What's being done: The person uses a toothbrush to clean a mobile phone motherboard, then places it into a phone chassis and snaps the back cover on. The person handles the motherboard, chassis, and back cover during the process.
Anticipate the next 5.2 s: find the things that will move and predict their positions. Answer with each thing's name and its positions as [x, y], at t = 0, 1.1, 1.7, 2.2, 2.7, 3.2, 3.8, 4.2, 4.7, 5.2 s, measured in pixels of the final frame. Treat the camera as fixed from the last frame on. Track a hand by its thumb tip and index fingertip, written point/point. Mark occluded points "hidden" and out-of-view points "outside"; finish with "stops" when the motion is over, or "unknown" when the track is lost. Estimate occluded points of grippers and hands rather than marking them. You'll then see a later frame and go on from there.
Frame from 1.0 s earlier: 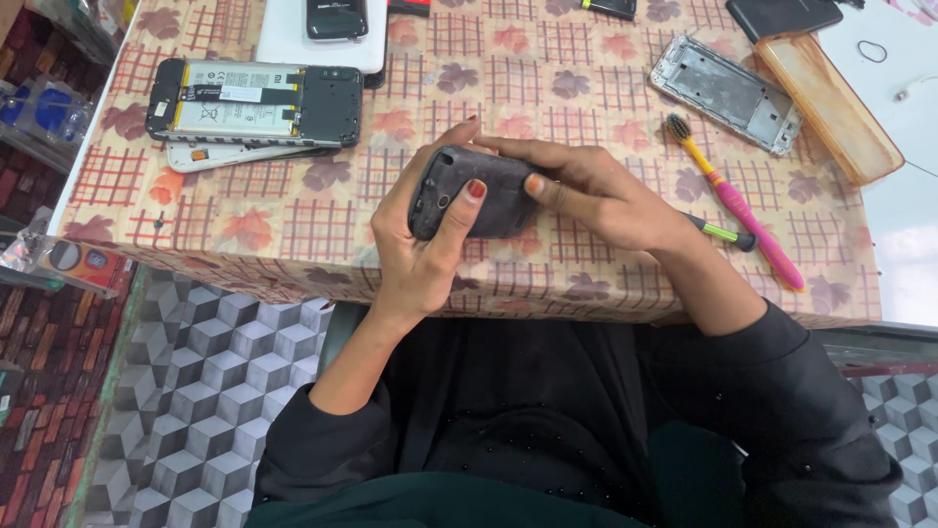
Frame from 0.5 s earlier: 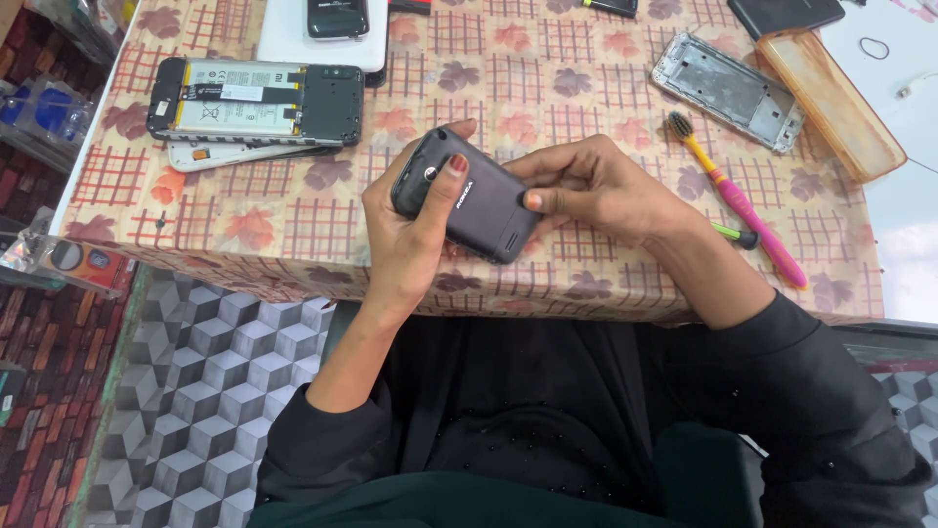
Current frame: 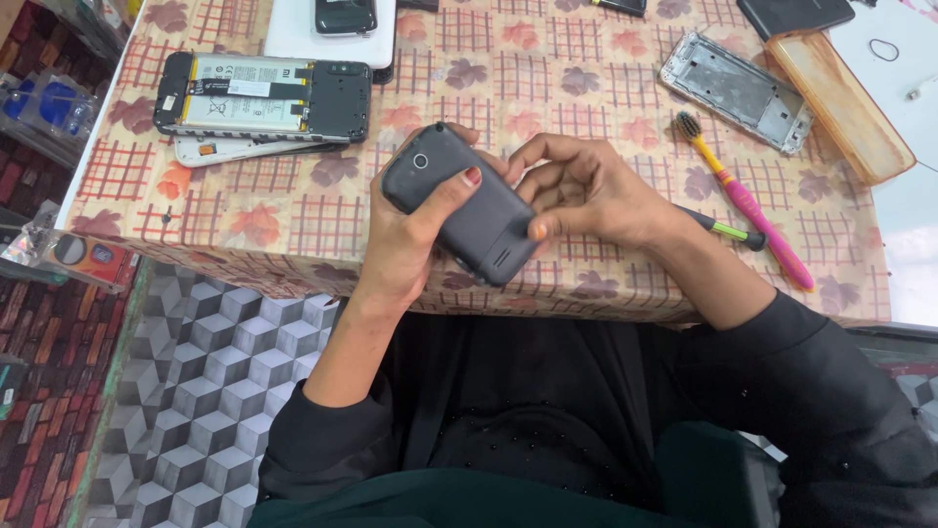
left hand: [474, 177]/[472, 137] [371, 122]/[423, 126] [434, 120]/[429, 107] [460, 133]/[443, 116] [476, 142]/[449, 137] [470, 153]/[440, 135] [507, 166]/[477, 141] [505, 199]/[480, 189] [505, 290]/[450, 240] [532, 283]/[534, 246]
right hand: [531, 232]/[509, 182] [513, 262]/[495, 189] [513, 253]/[491, 181] [514, 276]/[482, 147] [521, 288]/[487, 160] [522, 247]/[494, 161] [515, 240]/[509, 160] [524, 252]/[507, 188] [512, 298]/[492, 217] [526, 282]/[508, 221]

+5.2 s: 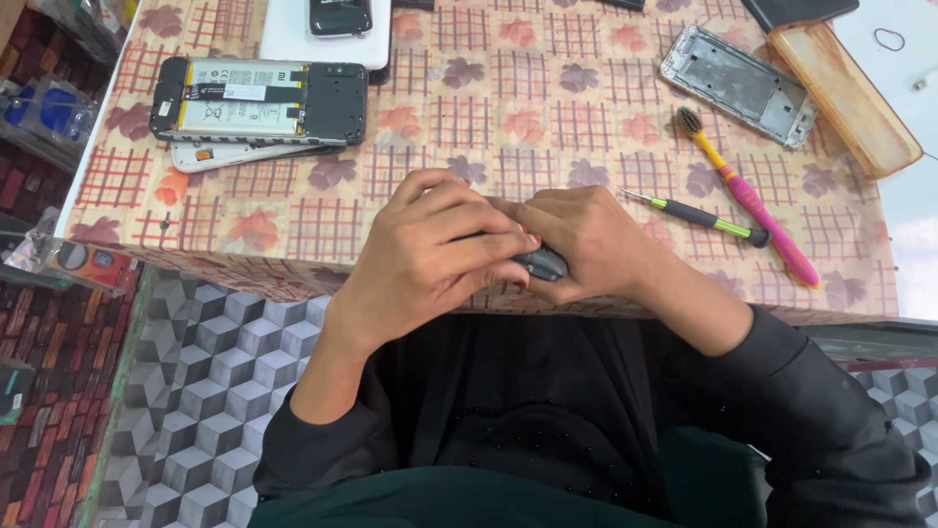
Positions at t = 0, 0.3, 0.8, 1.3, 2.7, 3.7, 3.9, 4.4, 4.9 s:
left hand: [528, 281]/[530, 244] [519, 276]/[519, 240] [492, 279]/[507, 230] [481, 244]/[482, 164] [476, 264]/[491, 179] [498, 280]/[498, 217] [521, 293]/[530, 228] [552, 308]/[575, 239] [543, 313]/[574, 229]
right hand: [524, 280]/[504, 220] [512, 274]/[510, 220] [497, 265]/[484, 158] [504, 262]/[488, 139] [510, 260]/[507, 117] [518, 279]/[508, 195] [548, 298]/[545, 207] [610, 274]/[638, 259] [617, 252]/[632, 231]

